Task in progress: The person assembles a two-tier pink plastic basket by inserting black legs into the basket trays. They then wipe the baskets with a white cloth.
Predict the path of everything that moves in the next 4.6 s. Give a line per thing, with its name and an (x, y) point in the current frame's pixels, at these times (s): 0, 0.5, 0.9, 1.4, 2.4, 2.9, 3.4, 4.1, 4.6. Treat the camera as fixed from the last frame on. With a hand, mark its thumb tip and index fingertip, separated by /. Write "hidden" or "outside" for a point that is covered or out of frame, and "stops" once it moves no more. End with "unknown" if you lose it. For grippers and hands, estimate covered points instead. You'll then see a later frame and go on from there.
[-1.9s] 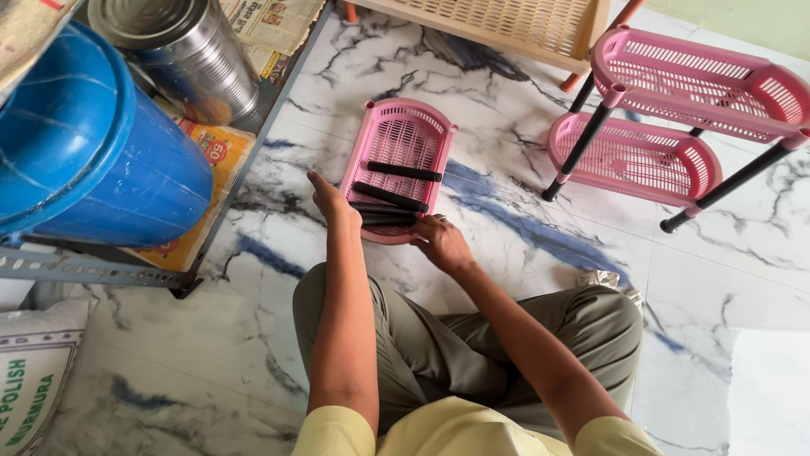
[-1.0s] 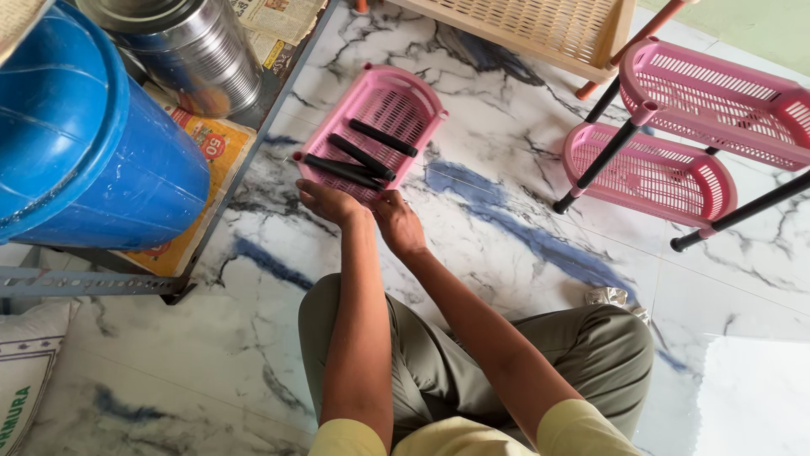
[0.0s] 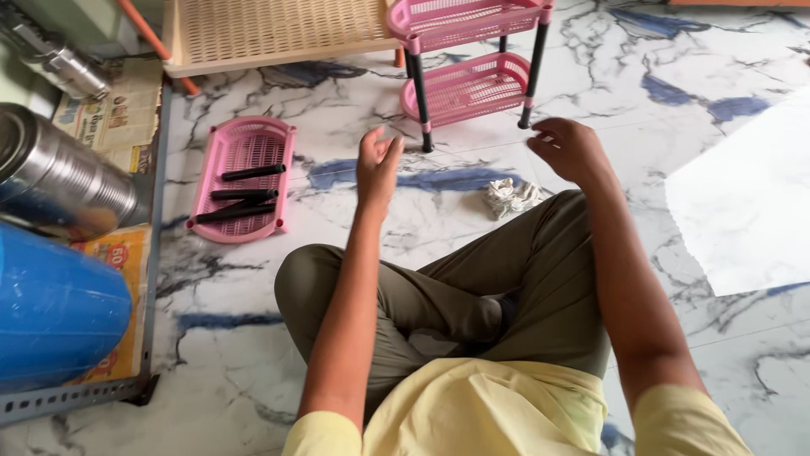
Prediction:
pink plastic basket tray: (468, 15) (468, 15) (473, 41) (430, 48) (426, 22) (425, 32) (430, 34) (409, 27) (402, 29)
pink basket tray with feet: (468, 86) (468, 86) (456, 116) (423, 127) (426, 116) (420, 125) (429, 126) (422, 123) (419, 125)
black plastic leg tube: (537, 58) (537, 58) (531, 98) (486, 109) (490, 102) (486, 103) (502, 97) (468, 111) (466, 114)
left hand: (398, 143)/(381, 130) (385, 146)/(372, 140) (412, 133)/(398, 117) (378, 96)/(366, 83) (345, 62)/(360, 83) (345, 60)/(359, 82) (358, 68)/(365, 83) (431, 75)/(416, 62) (426, 69)/(411, 53)
right hand: (534, 144)/(539, 130) (474, 123)/(485, 84) (479, 132)/(472, 123) (441, 168)/(438, 149) (510, 75)/(487, 90) (471, 99)/(463, 107) (487, 84)/(486, 90) (455, 123)/(452, 131) (445, 119)/(442, 126)

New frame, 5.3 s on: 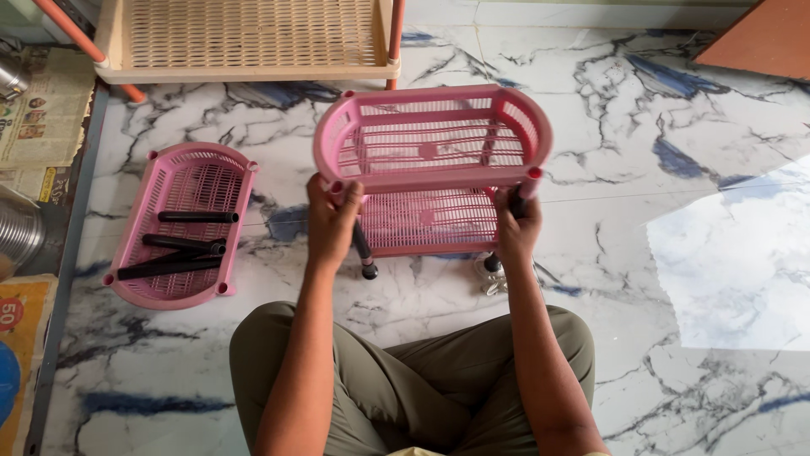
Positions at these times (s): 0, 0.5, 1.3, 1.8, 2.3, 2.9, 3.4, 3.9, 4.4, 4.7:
pink plastic basket tray: (433, 137) (475, 135) (468, 138) (461, 141) (465, 138) (440, 140) (417, 137) (396, 133) (399, 131) (393, 127)
pink basket tray with feet: (428, 220) (430, 220) (428, 232) (424, 239) (446, 231) (451, 231) (436, 234) (432, 231) (427, 226) (421, 222)
black plastic leg tube: hidden (368, 160) (362, 172) (356, 181) (367, 182) hidden hidden hidden hidden hidden
black plastic leg tube: (515, 206) (542, 222) (542, 225) (540, 226) (549, 214) (540, 161) (523, 149) (493, 115) (502, 126) (489, 115)
left hand: (356, 184)/(341, 171) (407, 205)/(393, 184) (407, 200)/(407, 199) (394, 197)/(398, 208) (396, 197)/(403, 187) (408, 216)/(379, 189) (404, 206)/(388, 195) (425, 211)/(408, 198) (409, 216)/(390, 202) (413, 218)/(397, 203)
right hand: (497, 194)/(508, 188) (436, 204)/(449, 168) (420, 183)/(423, 167) (396, 193)/(388, 168) (415, 213)/(426, 198) (435, 266)/(414, 265) (421, 259)/(408, 258) (438, 224)/(441, 219) (420, 240)/(413, 238) (429, 229)/(431, 224)

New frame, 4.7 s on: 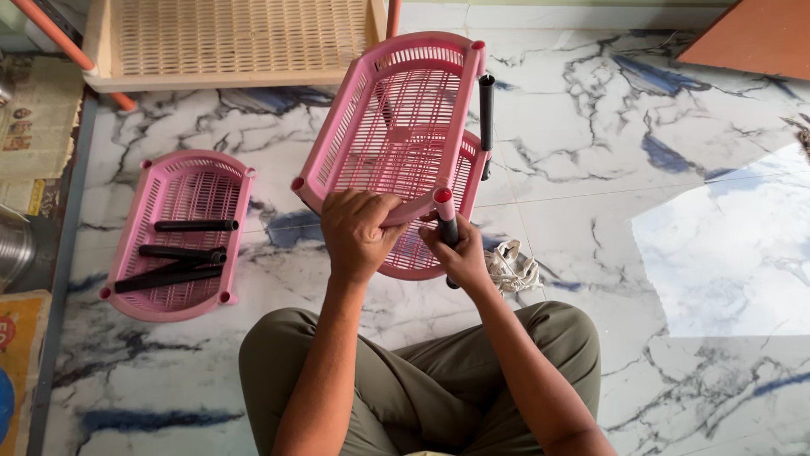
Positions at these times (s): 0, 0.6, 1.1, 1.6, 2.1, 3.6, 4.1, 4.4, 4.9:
pink plastic basket tray: (392, 127) (429, 133) (452, 129) (478, 123) (482, 149) (422, 118) (405, 113) (414, 117) (459, 132)
pink basket tray with feet: (420, 222) (423, 216) (435, 207) (456, 190) (481, 230) (434, 245) (432, 245) (428, 238) (428, 238)
black plastic leg tube: hidden hidden hidden (445, 237) (479, 264) (479, 237) (469, 223) (509, 220) (555, 222)
black plastic leg tube: hidden hidden hidden (379, 123) (370, 170) (341, 201) stops
black plastic leg tube: (486, 114) (509, 113) hidden hidden hidden (423, 125) stops
left hand: (414, 218)/(398, 203) (423, 240)/(379, 172) (393, 208)/(386, 191) (455, 224)/(445, 210) (484, 247)/(466, 196) (485, 218)/(435, 178) (469, 210)/(420, 172) (469, 227)/(424, 179) (483, 263)/(463, 196)
right hand: (428, 228)/(430, 224) (439, 235)/(438, 227) (480, 212)/(503, 193) (427, 250)/(443, 207) (456, 275)/(443, 265) (462, 226)/(470, 222) (450, 238)/(466, 230) (510, 205)/(489, 212) (556, 210)/(529, 214)

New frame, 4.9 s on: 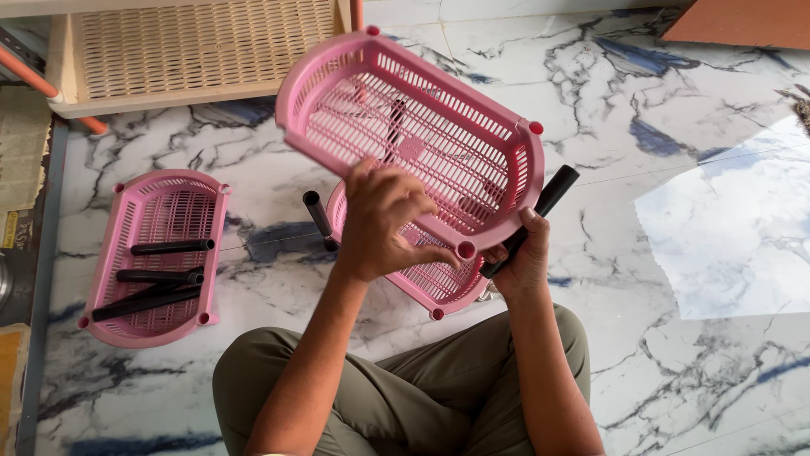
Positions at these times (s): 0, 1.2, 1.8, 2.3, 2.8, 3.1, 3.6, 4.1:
pink plastic basket tray: (157, 257) (157, 257) (135, 259) (105, 249) (102, 249) (95, 253) stops
pink plastic basket tray: (411, 142) (214, 215) (243, 214) (241, 221) (225, 208) stops
black plastic leg tube: (530, 220) (317, 271) (324, 272) (322, 273) (301, 275) (225, 257) (112, 307) (113, 302)
left hand: (456, 271)/(431, 203) (173, 262)/(174, 240) (190, 338)/(175, 320) (172, 301)/(161, 294) (165, 304)/(136, 297) (158, 330)/(131, 326) (124, 353)/(101, 351) (142, 337)/(101, 324)
right hand: (530, 208)/(504, 214) (283, 271)/(291, 282) (298, 274)/(305, 280) (294, 277)/(304, 282) (289, 272)/(294, 275) (230, 271)/(223, 258) (107, 306)/(108, 274) (169, 306)/(154, 281)

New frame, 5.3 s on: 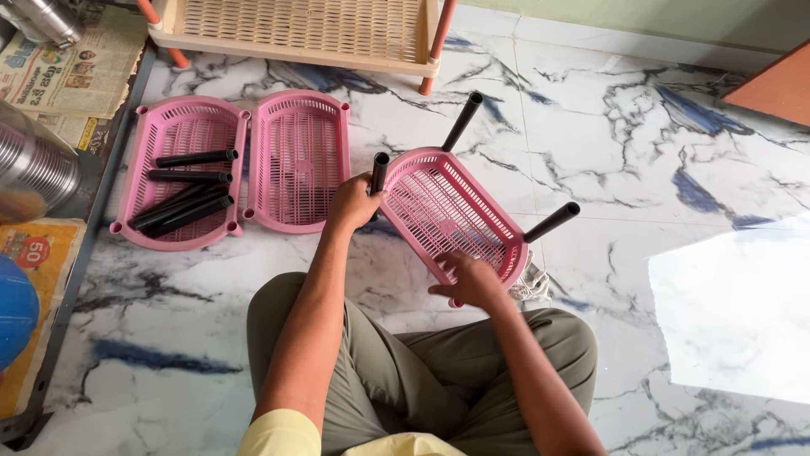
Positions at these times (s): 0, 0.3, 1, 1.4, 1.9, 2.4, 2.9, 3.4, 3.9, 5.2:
pink basket tray with feet: (452, 219) (452, 189) (460, 179) (458, 162) (476, 179) (497, 187) (494, 194) (491, 200) (480, 203) (476, 212)
black plastic leg tube: (377, 180) (379, 174) (392, 170) (366, 158) (421, 184) (466, 218) (478, 235) (461, 244) (461, 232) (227, 216)
black plastic leg tube: (462, 122) (433, 92) (427, 83) (400, 72) (435, 89) (444, 112) (441, 121) (444, 128) (430, 131) (421, 142)
crumpled white cloth: (533, 281) (533, 281) (532, 239) (515, 239) (593, 223) (589, 243) stops
left hand: (387, 193)/(380, 185) (389, 191)/(382, 182) (400, 188)/(398, 182) (388, 176)/(385, 175) (429, 207)/(422, 197) (417, 197)/(403, 182) (430, 210)/(425, 207) (423, 214)/(413, 205) (414, 213)/(404, 207) (180, 236)/(173, 225)
right hand: (439, 291)/(443, 265) (459, 247)/(459, 230) (520, 242)/(536, 214) (538, 242)/(541, 248) (589, 204)/(629, 193) (458, 220)/(457, 205) (459, 210)/(454, 216) (440, 240)/(458, 236) (453, 240)/(468, 216) (260, 204)/(261, 194)

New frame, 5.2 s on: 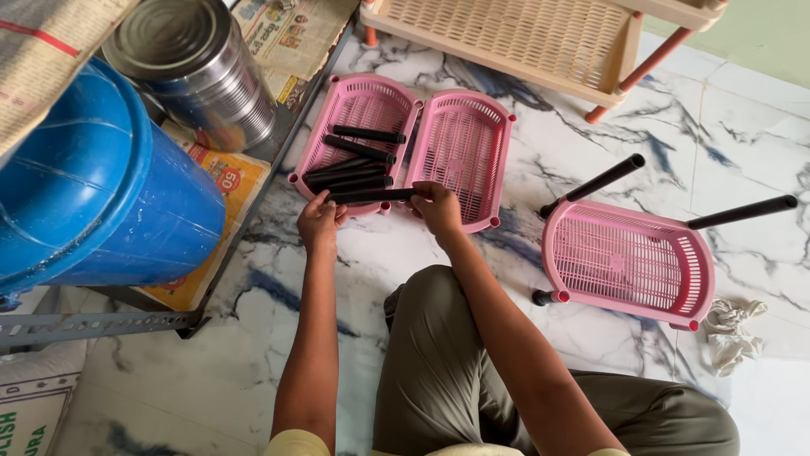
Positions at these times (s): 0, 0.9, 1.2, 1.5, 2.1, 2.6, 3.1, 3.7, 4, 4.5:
pink basket tray with feet: (626, 263) (626, 263) (626, 263) (626, 263) (626, 263) (626, 259) (621, 249) (647, 243) (621, 258) (620, 258)
black plastic leg tube: (605, 177) (605, 177) (605, 177) (605, 177) (605, 177) (615, 175) (663, 186) (701, 263) (561, 168) (370, 130)
left hand: (332, 202)/(328, 191) (364, 199)/(354, 191) (336, 193)/(326, 190) (333, 193)/(316, 185) (527, 163)/(510, 140) (561, 239)/(537, 211) (588, 226)/(583, 222) (602, 220)/(603, 204) (571, 220)/(562, 209) (570, 221)/(558, 206)
right hand: (414, 195)/(415, 185) (389, 223)/(391, 199) (402, 208)/(401, 192) (412, 195)/(414, 175) (570, 200)/(580, 194) (607, 169)/(646, 158) (678, 182)/(674, 184) (746, 283)/(731, 279) (592, 194)/(587, 187) (437, 152)/(448, 130)

